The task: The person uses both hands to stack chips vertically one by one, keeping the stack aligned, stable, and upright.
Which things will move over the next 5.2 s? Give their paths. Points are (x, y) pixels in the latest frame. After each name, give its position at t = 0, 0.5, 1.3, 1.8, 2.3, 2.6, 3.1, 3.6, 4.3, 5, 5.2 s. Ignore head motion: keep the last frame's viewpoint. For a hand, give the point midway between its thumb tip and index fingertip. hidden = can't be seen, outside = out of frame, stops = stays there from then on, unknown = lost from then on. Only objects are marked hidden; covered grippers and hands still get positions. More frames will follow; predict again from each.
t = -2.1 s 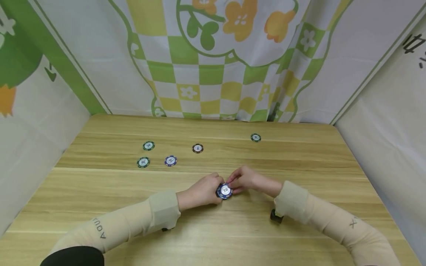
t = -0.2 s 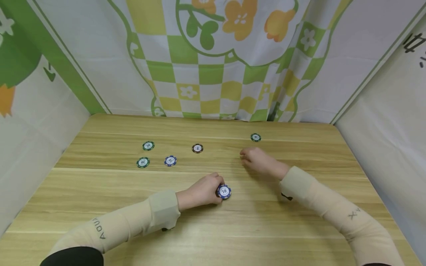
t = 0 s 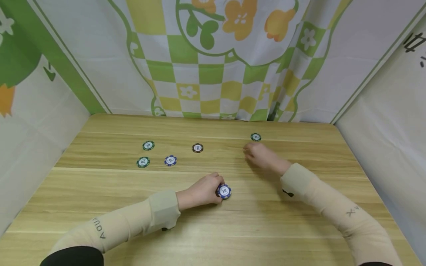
green poker chip: (256, 137) (255, 137) (255, 138) (256, 141) (258, 147) (261, 154) (261, 163) (255, 171) (242, 178) (234, 184) (232, 185)
right hand: (238, 152) (242, 142) (245, 137) (247, 140) (248, 147) (251, 150) (252, 158) (247, 165) (237, 172) (230, 180) (228, 181)

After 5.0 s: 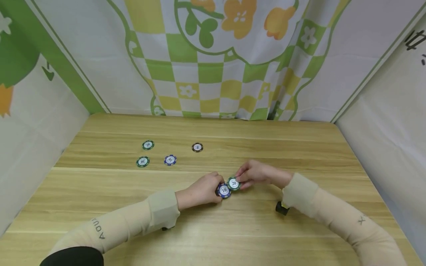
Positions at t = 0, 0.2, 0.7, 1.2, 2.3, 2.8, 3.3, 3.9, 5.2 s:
green poker chip: (234, 183) (232, 185) (228, 188) (226, 190) stops
left hand: (216, 191) (216, 191) (216, 191) (216, 192) (216, 191) (215, 191) (215, 191) (214, 191) (199, 146)
right hand: (230, 179) (228, 181) (226, 184) (224, 185) (221, 186) (220, 192) stops

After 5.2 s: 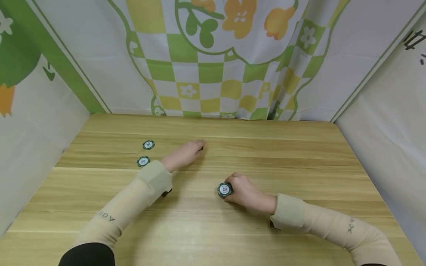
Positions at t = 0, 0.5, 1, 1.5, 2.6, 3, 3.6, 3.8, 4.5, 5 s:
dark brown poker chip: (200, 148) (200, 148) (200, 149) (199, 151) (201, 160) (204, 169) (213, 178) (215, 181) (220, 186) (223, 188)
left hand: (199, 146) (197, 146) (195, 150) (195, 151) (199, 156) (203, 164) (209, 172) (210, 174) (214, 180) (216, 182)

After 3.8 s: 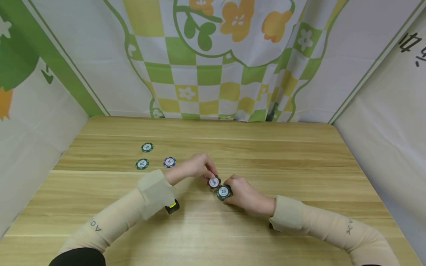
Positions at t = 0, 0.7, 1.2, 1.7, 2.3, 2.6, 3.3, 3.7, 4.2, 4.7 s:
dark brown poker chip: (214, 183) (219, 188) (221, 190) stops
left hand: (209, 176) (213, 182) (215, 184) (216, 185) (217, 186) (216, 183) (206, 177) (194, 168) (180, 158) (170, 157)

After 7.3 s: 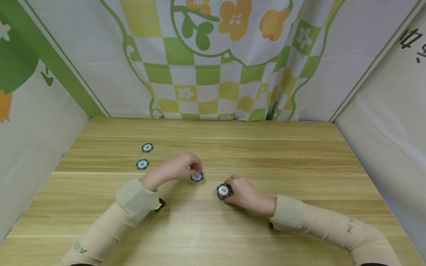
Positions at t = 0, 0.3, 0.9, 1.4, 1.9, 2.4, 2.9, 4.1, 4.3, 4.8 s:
blue poker chip: (197, 176) (202, 179) (212, 181) (217, 184) (220, 187) (222, 189) stops
left hand: (193, 172) (198, 175) (206, 176) (211, 179) (213, 182) (215, 184) (216, 185) (216, 185) (214, 181) (202, 172)

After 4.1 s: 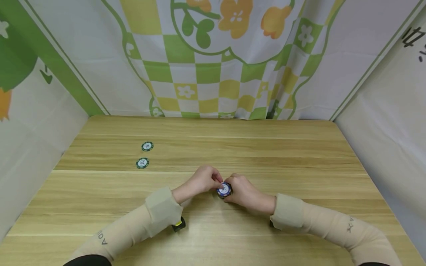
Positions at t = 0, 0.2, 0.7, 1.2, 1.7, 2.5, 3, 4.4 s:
left hand: (216, 184) (214, 181) (202, 171) (193, 170) (178, 164) (154, 159) (148, 160) (144, 161)

